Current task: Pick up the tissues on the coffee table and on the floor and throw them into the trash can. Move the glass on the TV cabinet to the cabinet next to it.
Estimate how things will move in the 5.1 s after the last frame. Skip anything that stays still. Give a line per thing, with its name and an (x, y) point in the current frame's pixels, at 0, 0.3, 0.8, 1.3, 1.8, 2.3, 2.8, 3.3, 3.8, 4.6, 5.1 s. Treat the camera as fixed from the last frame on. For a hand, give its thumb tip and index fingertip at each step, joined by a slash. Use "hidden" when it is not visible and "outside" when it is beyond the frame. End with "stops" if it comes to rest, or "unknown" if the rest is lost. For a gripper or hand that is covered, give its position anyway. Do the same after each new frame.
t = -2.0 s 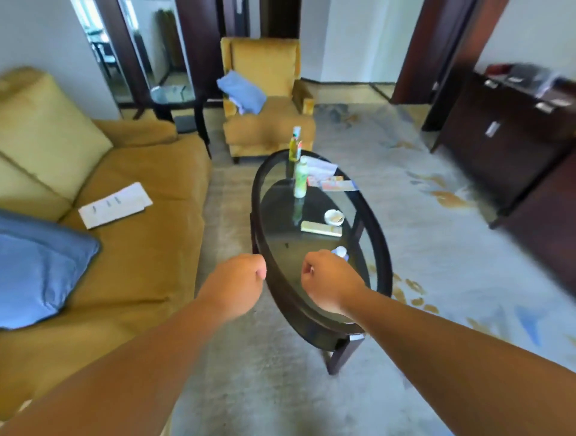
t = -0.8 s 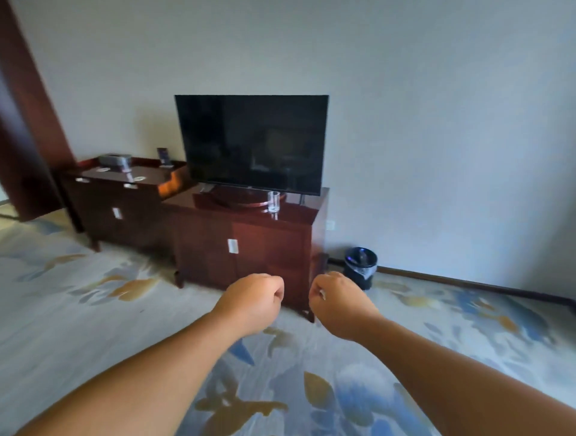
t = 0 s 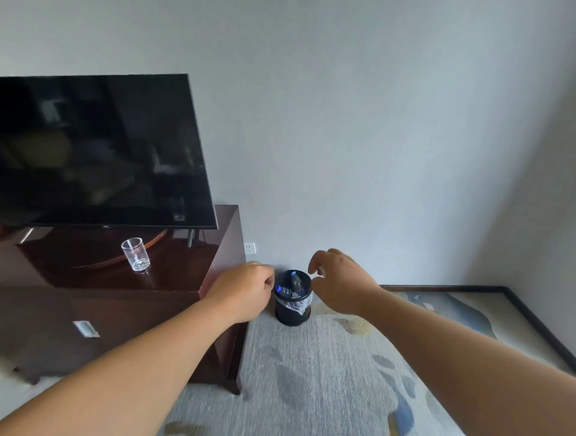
crumpled white tissue: (320, 271) (311, 255) (303, 240) (298, 274) (297, 289) (297, 289) hidden hidden hidden hidden hidden
crumpled white tissue: hidden hidden hidden (283, 274) (290, 287) (290, 287) hidden hidden hidden hidden hidden
left hand: (260, 279)/(268, 288) (282, 229)/(289, 232) (283, 210)/(289, 207) (283, 245)/(285, 243) (285, 238)/(282, 236) (280, 197)/(274, 193) (230, 182)/(218, 171) (141, 198)/(124, 187) (101, 218)/(87, 211) (85, 207)/(83, 199) (93, 208)/(97, 200)
right hand: (317, 274)/(308, 268) (321, 231)/(312, 222) (307, 211)/(300, 207) (302, 242)/(296, 240) (296, 237)/(292, 234) (283, 196)/(279, 191) (246, 184)/(237, 173) (184, 189)/(174, 176) (149, 207)/(141, 198) (127, 203)/(133, 193) (128, 212)/(139, 201)

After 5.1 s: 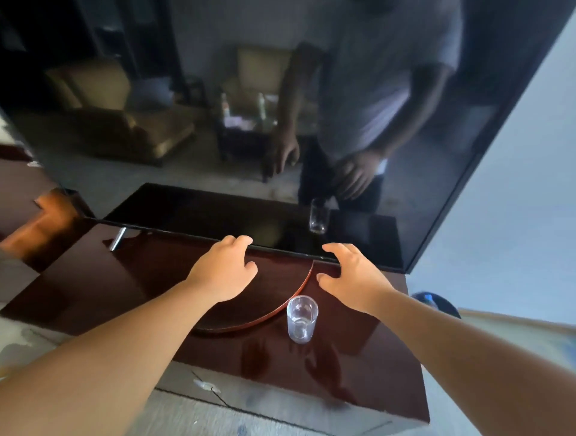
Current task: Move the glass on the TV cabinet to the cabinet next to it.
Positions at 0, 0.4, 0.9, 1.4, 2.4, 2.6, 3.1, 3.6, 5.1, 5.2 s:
clear drinking glass: (302, 319) (302, 319) (303, 316) (285, 306) outside outside outside outside outside outside
left hand: (253, 256)/(251, 232) (253, 297)/(259, 275) (247, 308)/(251, 287) (228, 302)/(231, 279) outside outside outside outside outside outside
right hand: (318, 271)/(323, 242) (297, 321)/(324, 285) (280, 331)/(307, 305) (265, 318)/(286, 297) outside outside outside outside outside outside

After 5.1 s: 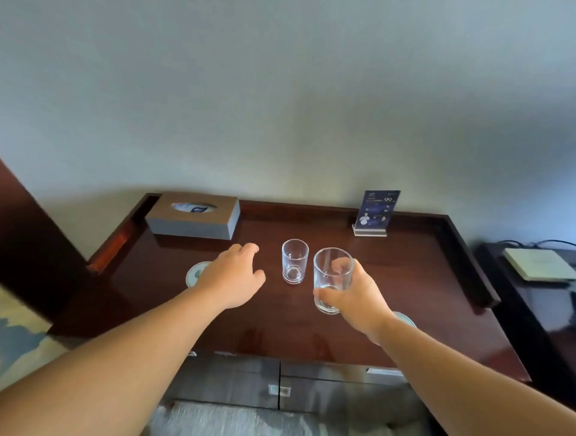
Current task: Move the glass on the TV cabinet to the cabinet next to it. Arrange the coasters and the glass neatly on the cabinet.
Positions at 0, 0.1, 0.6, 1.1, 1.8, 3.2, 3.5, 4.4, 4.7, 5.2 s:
round white coaster with green logo: (403, 321) (403, 321) (403, 321) (403, 321) (403, 321) (394, 325) (392, 282) (297, 205) (271, 204) (263, 211)
left hand: (261, 266)/(257, 243) (260, 265)/(258, 244) (269, 277)/(268, 261) (271, 281)/(270, 267) (310, 296)/(311, 283) (322, 310)/(320, 297) (303, 299)/(300, 286) (198, 264)/(195, 253) (182, 266)/(182, 254) (196, 271)/(189, 266)
right hand: (315, 291)/(330, 267) (316, 293)/(333, 269) (316, 285)/(330, 266) (312, 281)/(328, 259) (386, 311)/(397, 294) (412, 323)/(411, 311) (405, 271)/(397, 261) (306, 189)/(300, 182) (279, 191)/(274, 185) (271, 200)/(266, 195)

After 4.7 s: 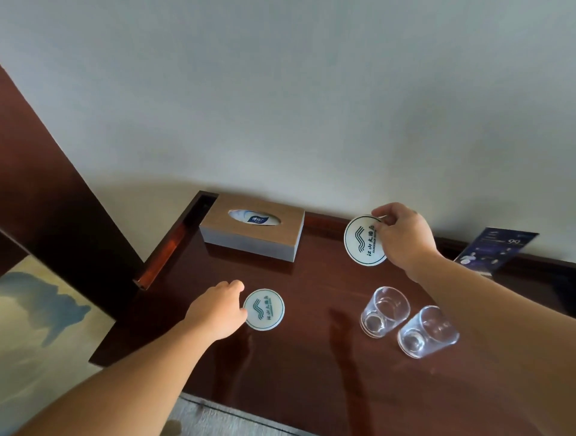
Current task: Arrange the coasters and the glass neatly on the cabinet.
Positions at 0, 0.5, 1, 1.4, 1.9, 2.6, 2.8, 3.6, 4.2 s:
round white coaster with green logo: (367, 240) (351, 245) (357, 251) (385, 233) (441, 205) (408, 242) (402, 247) (397, 255) (394, 255)
round white coaster with green logo: (263, 309) (264, 309) (266, 310) (288, 277) (342, 238) (354, 244) stops
left hand: (244, 303)/(242, 283) (256, 303)/(247, 294) (257, 308)/(246, 296) (280, 261)/(279, 264) (333, 219)/(335, 223) (344, 231)/(350, 233) (345, 233)/(351, 235) (346, 237)/(339, 229) (370, 257)/(351, 235)
right hand: (380, 224)/(372, 213) (362, 230)/(355, 222) (369, 237)/(361, 227) (398, 216)/(391, 207) (455, 186)/(447, 176) (418, 233)/(415, 226) (413, 239)/(407, 232) (404, 253)/(404, 241) (388, 265)/(394, 242)

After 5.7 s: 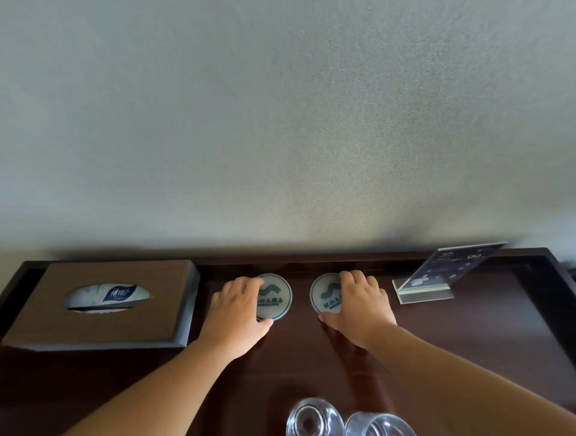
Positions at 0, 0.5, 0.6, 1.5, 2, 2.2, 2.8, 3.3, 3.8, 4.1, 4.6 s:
clear drinking glass: (376, 426) (376, 426) (376, 426) (376, 426) (376, 426) (376, 426) (376, 426) (376, 426) (375, 421) (373, 420) outside
left hand: (274, 314)/(264, 277) (273, 312)/(260, 272) (272, 311)/(259, 271) (272, 310)/(257, 270) (271, 316)/(258, 273) (267, 316)/(255, 269) (223, 408)/(214, 327) outside outside outside outside/(256, 430)
right hand: (315, 311)/(338, 275) (321, 313)/(344, 273) (321, 315)/(344, 276) (323, 311)/(345, 279) (330, 313)/(349, 276) (348, 311)/(363, 267) (441, 405)/(456, 332) outside outside/(384, 410) outside/(378, 421) outside

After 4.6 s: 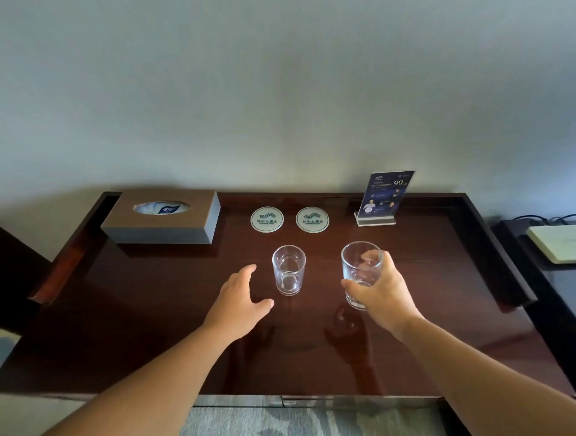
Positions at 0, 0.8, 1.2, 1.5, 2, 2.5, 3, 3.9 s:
clear drinking glass: (362, 274) (372, 279) (359, 262) (346, 227) (322, 193) (317, 197) (316, 204) (316, 205)
clear drinking glass: (289, 270) (288, 266) (280, 259) (259, 225) (257, 194) (265, 199) stops
left hand: (271, 297)/(255, 262) (306, 283)/(285, 254) (296, 269)/(277, 242) (276, 233)/(255, 207) (272, 203)/(255, 178) (276, 209)/(264, 187) (275, 211)/(263, 189) (275, 213)/(259, 187)
right hand: (341, 283)/(360, 260) (353, 285)/(372, 265) (340, 269)/(358, 247) (328, 235)/(346, 213) (304, 197)/(320, 180) (299, 201)/(316, 185) (300, 208)/(315, 190) (302, 211)/(318, 191)

